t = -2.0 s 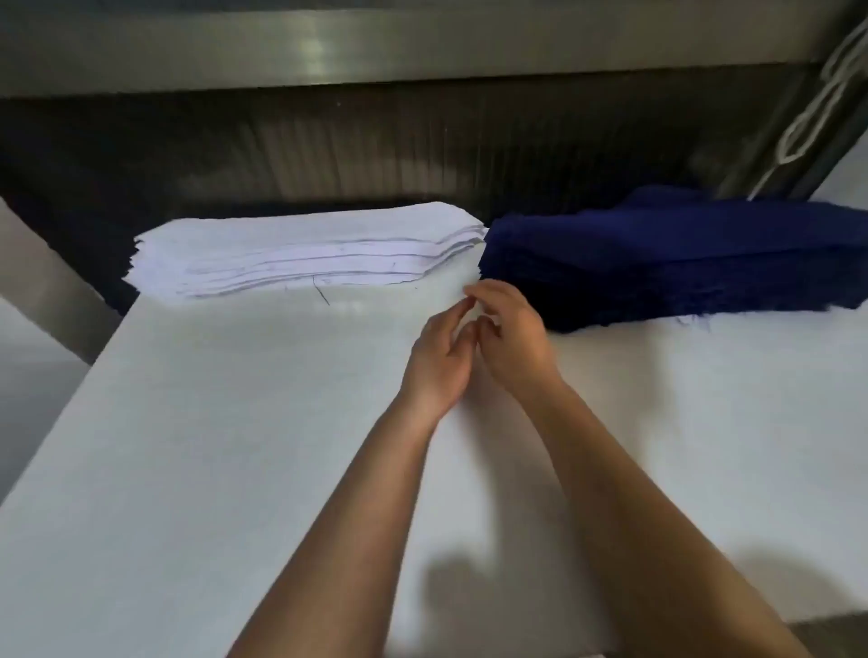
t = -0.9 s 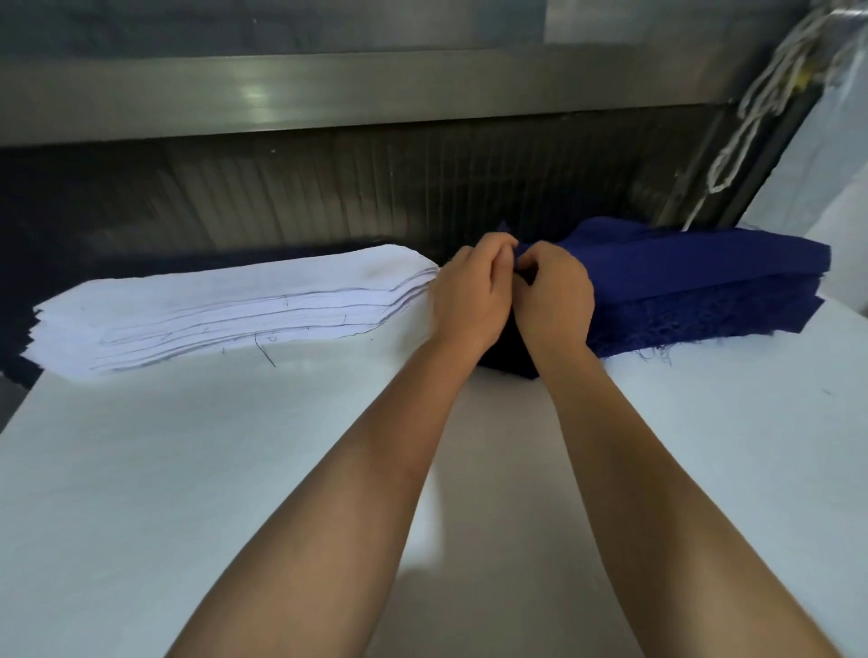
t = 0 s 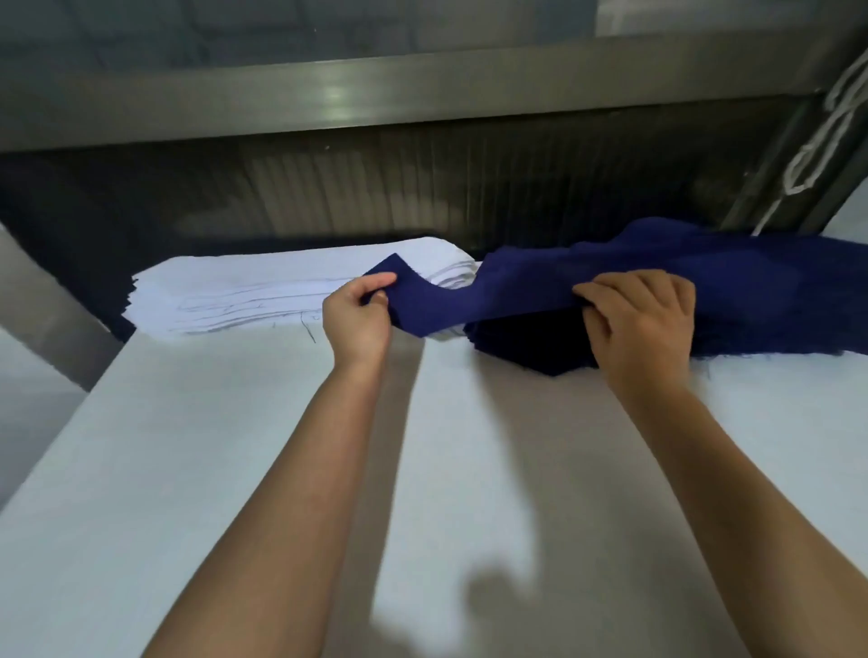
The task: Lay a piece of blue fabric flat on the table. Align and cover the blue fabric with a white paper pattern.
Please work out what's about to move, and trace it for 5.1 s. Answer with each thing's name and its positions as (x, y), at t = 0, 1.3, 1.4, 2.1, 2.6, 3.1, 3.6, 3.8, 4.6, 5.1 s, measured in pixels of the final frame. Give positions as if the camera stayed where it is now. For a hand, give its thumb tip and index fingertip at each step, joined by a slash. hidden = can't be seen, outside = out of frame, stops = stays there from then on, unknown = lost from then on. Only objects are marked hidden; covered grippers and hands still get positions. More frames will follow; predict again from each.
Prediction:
navy fabric strip: (576, 275) (405, 422) (403, 422) (401, 449) stops
white paper pattern: (292, 269) (292, 269) (292, 269) (292, 269) (302, 263) (294, 261) (293, 263) (292, 267) (291, 305) (285, 362)
left hand: (372, 302)/(394, 275) (292, 434)/(241, 402) (293, 431)/(241, 398) (244, 262)/(225, 249) (244, 277)/(227, 272) (198, 284)/(216, 286) (196, 281)/(202, 288) (197, 292)/(198, 297) (175, 329)/(194, 319) (164, 373)/(194, 364)
right hand: (596, 292)/(588, 281) (459, 439)/(455, 412) (455, 433)/(449, 406) (403, 260)/(419, 239) (411, 283)/(415, 254) (430, 273)/(421, 285) (405, 267)/(403, 267) (412, 259)/(409, 263) (421, 278)/(415, 273) (434, 309)/(424, 303)

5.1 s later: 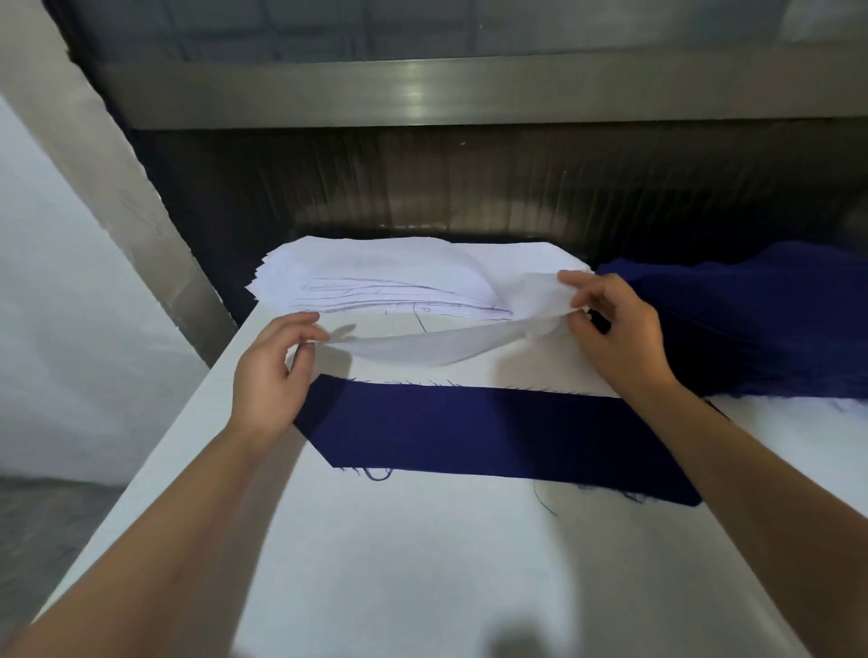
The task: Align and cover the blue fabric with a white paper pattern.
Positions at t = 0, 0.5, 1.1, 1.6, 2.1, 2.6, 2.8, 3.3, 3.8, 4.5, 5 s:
white paper pattern: (445, 346) (473, 394) (503, 439) stops
white paper pattern: (414, 265) (414, 265) (414, 265) (414, 265) (414, 265) (414, 265) (414, 265) (414, 265) (414, 265) (453, 269) (460, 274)
left hand: (299, 345)/(326, 339) (312, 390)/(341, 379) (308, 426)/(342, 429) (317, 420)/(335, 421) (325, 445)/(335, 439) (326, 443)/(333, 435) (326, 443)/(331, 432) (324, 443)/(327, 409) (324, 413)/(316, 398) (403, 329)/(407, 321) (476, 317)/(477, 309)
right hand: (570, 312)/(573, 304) (606, 392)/(608, 388) (656, 433)/(651, 429) (693, 440)/(662, 430) (699, 447)/(662, 438) (698, 456)/(662, 441) (689, 454)/(657, 441) (676, 449)/(664, 444) (669, 429)/(663, 413) (460, 361)/(459, 369) (501, 312)/(488, 289)

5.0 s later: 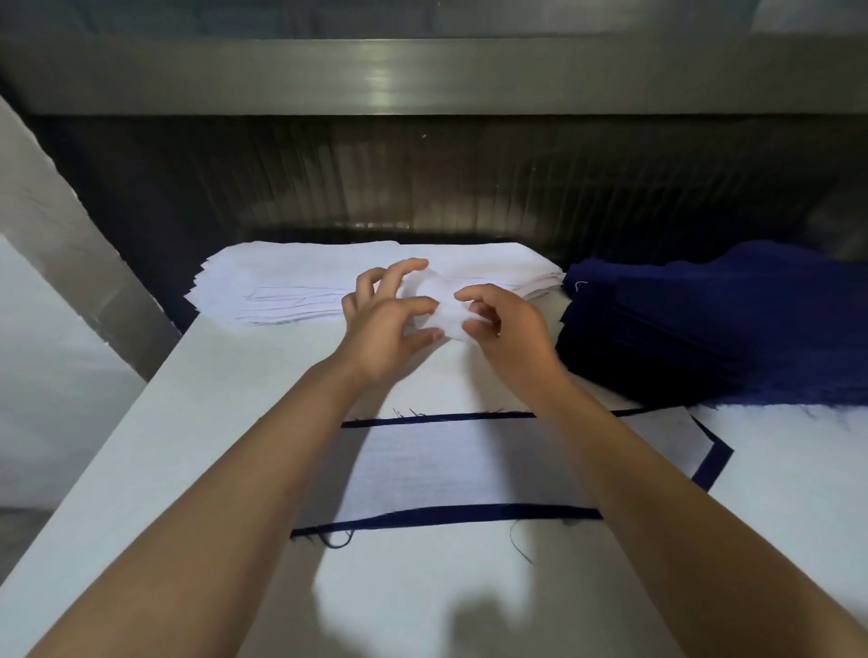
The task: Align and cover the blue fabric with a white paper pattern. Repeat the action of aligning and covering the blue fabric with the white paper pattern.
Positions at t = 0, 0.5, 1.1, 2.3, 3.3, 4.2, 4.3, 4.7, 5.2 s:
white paper pattern: (423, 282) (435, 290) (502, 313) (474, 482) (473, 484) (469, 483) (471, 482) (509, 478) (509, 478)
left hand: (441, 328)/(442, 319) (435, 304)/(428, 294) (335, 303)/(332, 312) (258, 447)/(254, 418) (258, 453)/(259, 417) (229, 455)/(255, 440) (231, 454)/(254, 441) (301, 406)/(315, 390) (521, 316)/(531, 301)
right hand: (468, 323)/(454, 299) (511, 256)/(514, 277) (711, 274)/(706, 273) (673, 425)/(678, 396) (680, 436)/(683, 393) (665, 450)/(651, 430) (663, 451)/(648, 433) (685, 370)/(672, 349) (660, 307)/(657, 283)

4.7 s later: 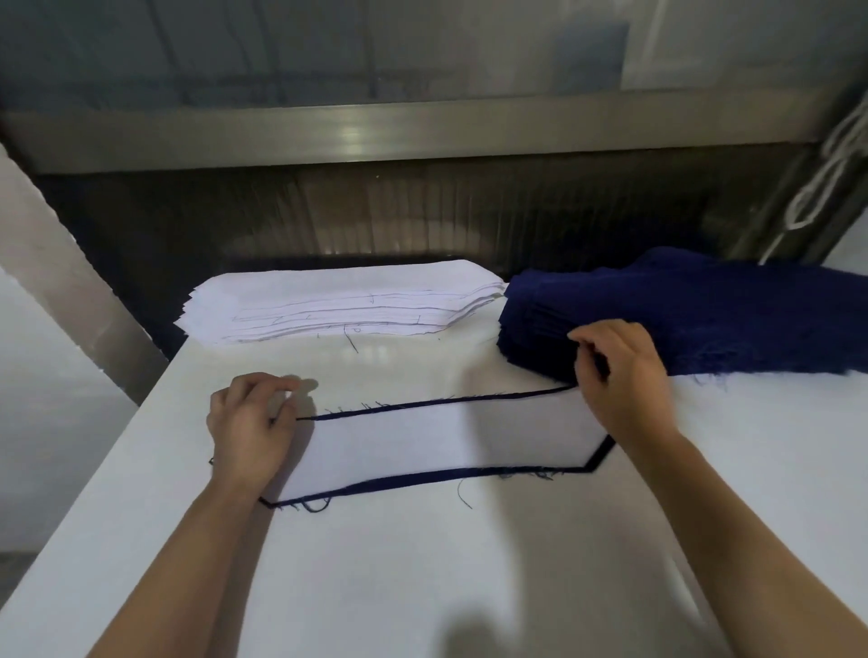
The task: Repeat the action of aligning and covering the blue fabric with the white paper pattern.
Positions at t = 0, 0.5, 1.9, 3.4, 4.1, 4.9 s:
navy fabric strip: (685, 288) (685, 288) (732, 274) (541, 317) (429, 441) (430, 449)
left hand: (282, 405)/(294, 391) (462, 318)/(470, 305) (570, 275)/(578, 269) (353, 340)/(358, 293) (239, 450)/(250, 430) (236, 457)/(248, 439)
right hand: (584, 348)/(573, 333) (568, 302)/(568, 285) (606, 281)/(618, 273) (676, 300)/(692, 281) (593, 413)/(582, 399) (586, 433)/(577, 413)

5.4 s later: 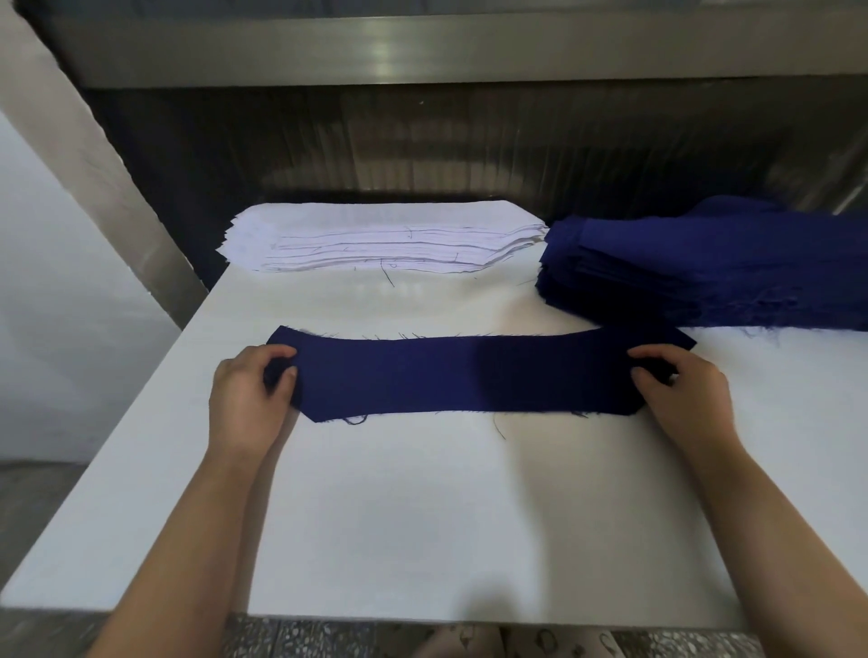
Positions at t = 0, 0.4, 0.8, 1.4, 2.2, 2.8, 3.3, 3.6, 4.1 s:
navy fabric strip: (472, 374) (471, 372) (471, 371) (470, 370) (388, 318) (380, 305) (387, 304) stops
left hand: (283, 370)/(286, 351) (290, 371)/(292, 342) (293, 366)/(286, 336) (331, 371)/(337, 368) (311, 307)/(284, 299) (438, 271)/(429, 252) (562, 242)/(561, 223) (578, 245)/(581, 229) (603, 218)/(591, 236)
right hand: (636, 369)/(627, 349) (641, 373)/(627, 349) (641, 376)/(631, 348) (590, 383)/(581, 355) (471, 324)/(464, 301) (576, 240)/(554, 226) (628, 233)/(622, 227) (608, 240)/(618, 231) (633, 230)/(624, 234)

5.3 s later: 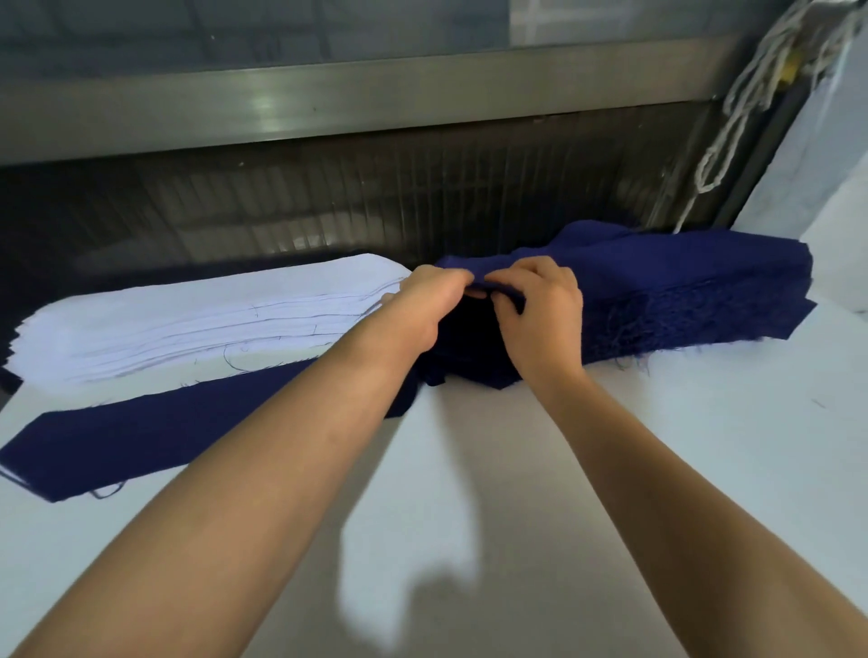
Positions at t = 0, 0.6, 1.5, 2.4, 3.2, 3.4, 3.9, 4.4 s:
navy fabric strip: (624, 265) (598, 270) (395, 432) (344, 483) (327, 502) stops
left hand: (474, 270)/(473, 289) (386, 258)/(400, 280) (196, 449)/(156, 469) (157, 537)/(158, 509) (113, 465)/(117, 459) (125, 380)/(126, 377) (150, 310)/(146, 311) (145, 335)/(128, 312)
right hand: (500, 288)/(491, 270) (556, 276)/(574, 249) (487, 419)/(474, 407) (467, 442)/(461, 428) (383, 370)/(375, 346) (336, 320)/(336, 287) (340, 294)/(352, 271) (362, 294)/(358, 289)

